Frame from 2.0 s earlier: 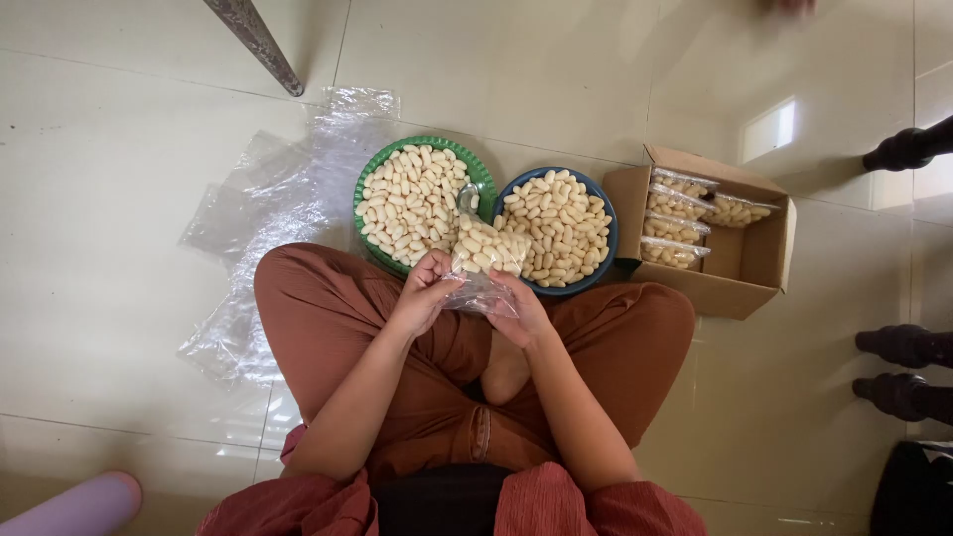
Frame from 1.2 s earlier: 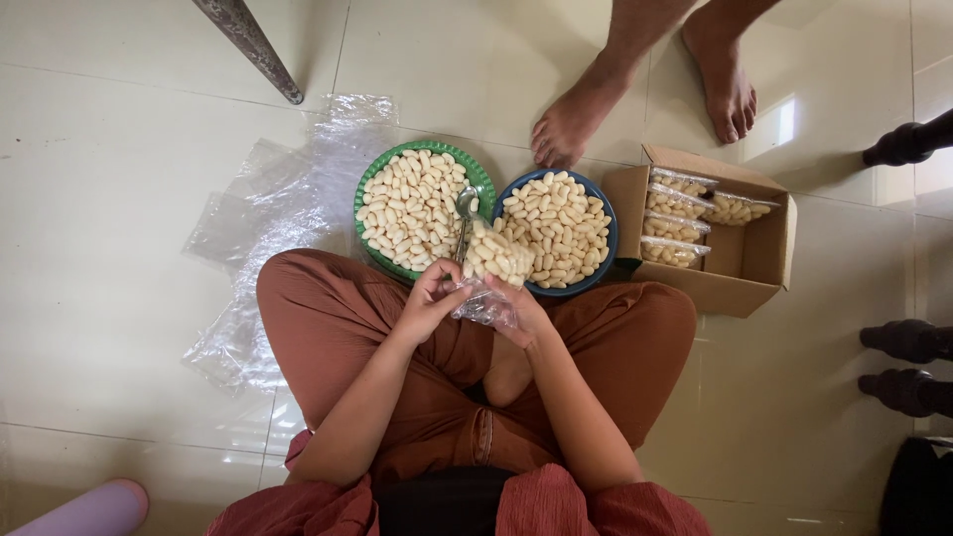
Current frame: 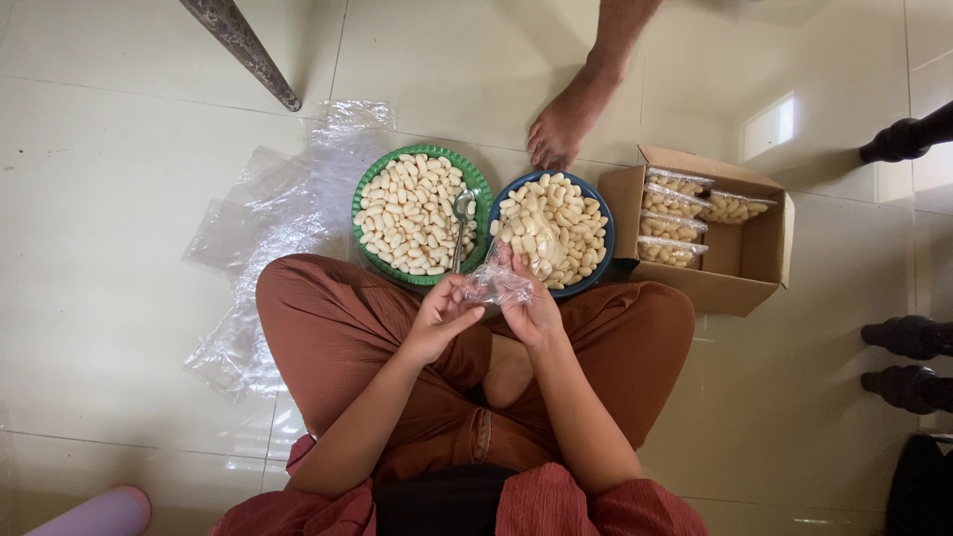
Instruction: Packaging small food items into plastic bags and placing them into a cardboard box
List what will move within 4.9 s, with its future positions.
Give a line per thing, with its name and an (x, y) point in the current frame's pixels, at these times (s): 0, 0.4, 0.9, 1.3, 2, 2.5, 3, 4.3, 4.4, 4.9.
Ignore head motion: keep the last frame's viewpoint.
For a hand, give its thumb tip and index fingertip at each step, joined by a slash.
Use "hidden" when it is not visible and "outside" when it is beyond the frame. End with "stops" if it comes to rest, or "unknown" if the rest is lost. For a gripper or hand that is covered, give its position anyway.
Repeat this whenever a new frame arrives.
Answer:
clear plastic bag of pale oval snacks: (523, 253) (527, 249) (533, 253) (542, 257) (543, 265) (546, 267) (545, 260) (492, 287) (492, 288) (468, 279)
left hand: (481, 308)/(470, 292) (476, 298)/(467, 293) (494, 302)/(494, 295) (492, 297)/(484, 306) (479, 313)/(486, 277) (476, 329)/(470, 341) (456, 304)/(450, 297) (471, 292)/(474, 301) (470, 296)/(475, 300) (463, 294)/(464, 289)
right hand: (514, 252)/(511, 243) (521, 253)/(521, 238) (521, 256)/(519, 244) (535, 258)/(538, 248) (525, 270)/(529, 256) (532, 275)/(532, 266) (533, 265)/(533, 253) (495, 303)/(496, 301) (495, 302)/(493, 301) (478, 315)/(474, 313)

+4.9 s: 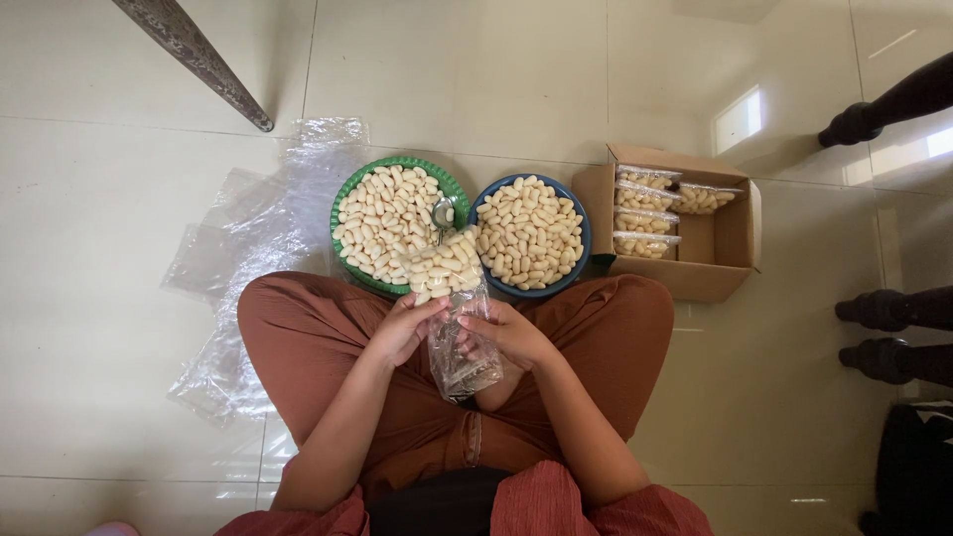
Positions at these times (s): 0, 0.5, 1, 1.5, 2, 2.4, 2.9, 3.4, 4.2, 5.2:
clear plastic bag of pale oval snacks: (448, 284) (446, 283) (396, 253) (402, 257) (402, 255) (402, 255) (403, 256) (418, 269) (410, 258) (388, 254)
left hand: (445, 300)/(445, 295) (446, 291)/(449, 284) (399, 263)/(394, 258) (410, 267)/(402, 256) (412, 270)/(405, 261) (412, 274)/(405, 263) (410, 271)/(405, 260) (425, 276)/(422, 260) (419, 260)/(410, 258) (401, 261)/(397, 256)
right hand: (461, 319)/(456, 317) (441, 326)/(439, 318) (467, 334)/(467, 328) (476, 309)/(489, 321) (468, 344)/(469, 321) (483, 317)/(489, 333) (486, 313)/(495, 318) (480, 317)/(484, 325) (432, 370)/(406, 356) (429, 385)/(442, 397)

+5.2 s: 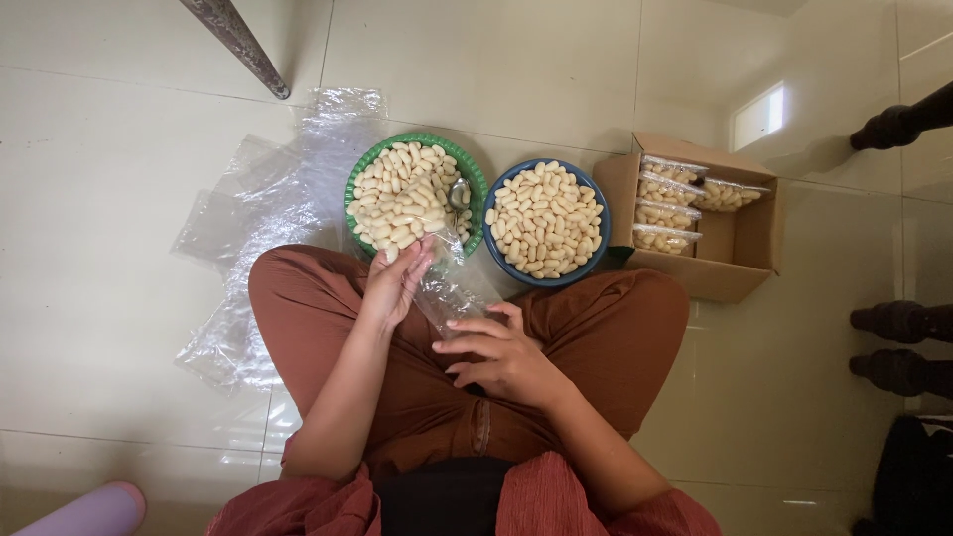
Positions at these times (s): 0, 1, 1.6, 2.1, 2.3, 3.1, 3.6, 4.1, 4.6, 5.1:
clear plastic bag of pale oval snacks: (407, 234) (450, 261) (488, 298) (486, 299) (476, 303) (482, 316) (482, 319) (466, 300) (468, 304) (470, 307)
left hand: (419, 241)/(415, 235) (438, 272)/(451, 258) (462, 304)/(460, 268) (459, 295)/(468, 298) (452, 291)/(460, 296) (464, 305)/(470, 305) (457, 308)/(465, 310) (435, 279)/(445, 284) (453, 280)/(458, 275) (454, 280)/(458, 284)
right hand: (443, 369)/(455, 382) (488, 338)/(483, 309) (496, 283)/(494, 273) (539, 267)/(568, 219) (534, 272)/(540, 263) (533, 254)/(534, 273) (565, 264)/(548, 239) (502, 297)/(520, 253) (510, 287)/(539, 260) (505, 269)/(504, 252)

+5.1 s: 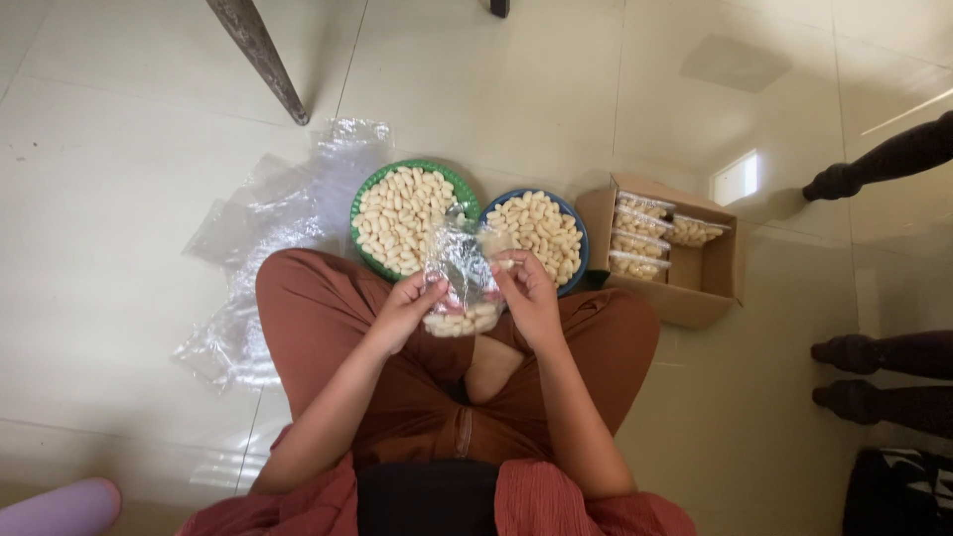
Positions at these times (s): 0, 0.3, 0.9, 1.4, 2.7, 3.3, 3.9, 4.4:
clear plastic bag of pale oval snacks: (462, 301) (461, 318) (480, 323) (468, 309) (469, 308) (484, 304) (472, 284) (471, 290)
left hand: (449, 277)/(452, 281) (454, 290)/(460, 296) (458, 300)/(465, 299) (433, 250)/(442, 269) (442, 275)/(446, 279) (439, 271)/(449, 262) (446, 278)/(450, 264) (443, 283)/(447, 280)
right hand: (494, 266)/(493, 253) (505, 282)/(510, 280) (502, 298)/(525, 311) (487, 291)/(479, 294) (510, 291)/(515, 292) (534, 276)/(523, 270) (476, 303)/(495, 266) (498, 296)/(500, 280)

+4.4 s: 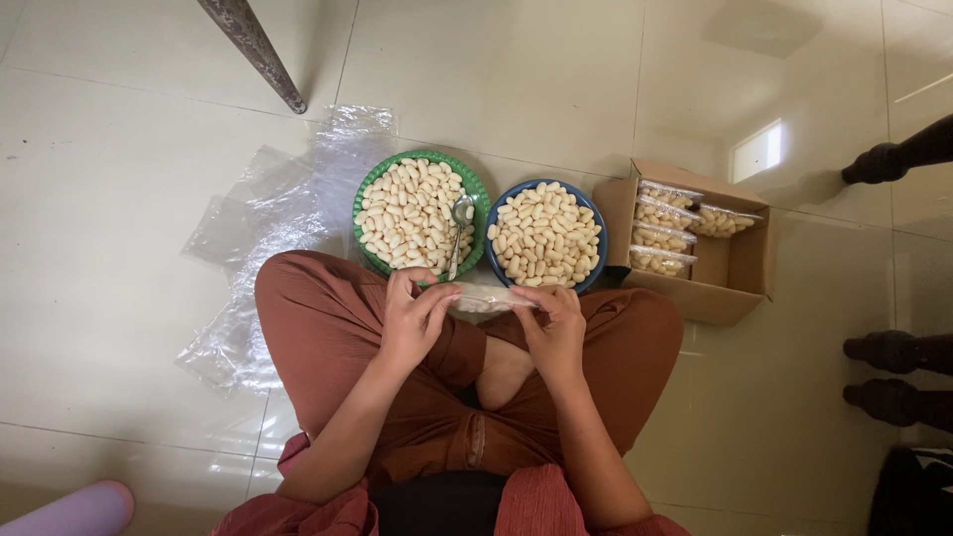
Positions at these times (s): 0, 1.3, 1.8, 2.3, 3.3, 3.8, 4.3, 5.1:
clear plastic bag of pale oval snacks: (482, 299) (480, 334) (485, 364) (472, 366) (480, 346) (475, 365) (464, 363) (461, 371)
left hand: (451, 293)/(456, 290) (471, 302)/(474, 295) (463, 308)/(469, 276) (427, 292)/(448, 313) (464, 305)/(461, 307) (459, 315)/(469, 299) (428, 298)/(441, 310) (435, 316)/(455, 311)
right hand: (511, 304)/(514, 288) (494, 310)/(499, 291) (509, 312)/(504, 288) (521, 314)/(524, 320) (526, 291)/(501, 298) (501, 320)/(495, 308) (511, 328)/(505, 337) (495, 337)/(485, 320)

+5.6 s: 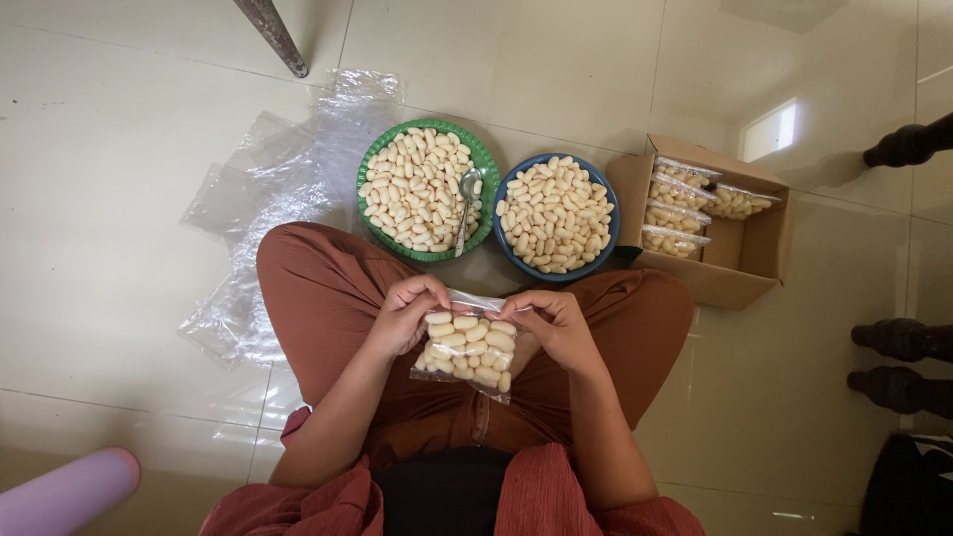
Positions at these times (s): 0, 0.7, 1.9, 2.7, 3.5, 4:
clear plastic bag of pale oval snacks: (468, 345) (474, 340) (486, 337) (468, 342) (469, 346) (465, 339)
left hand: (437, 292)/(445, 300) (477, 328)/(465, 322) (478, 307)/(487, 302) (445, 292)/(454, 286) (455, 306)/(467, 315) (465, 301)/(454, 282)
right hand: (509, 310)/(503, 314) (483, 329)/(482, 302) (497, 304)/(502, 306) (509, 309)/(490, 298) (503, 323)/(488, 304) (503, 326)/(480, 313)

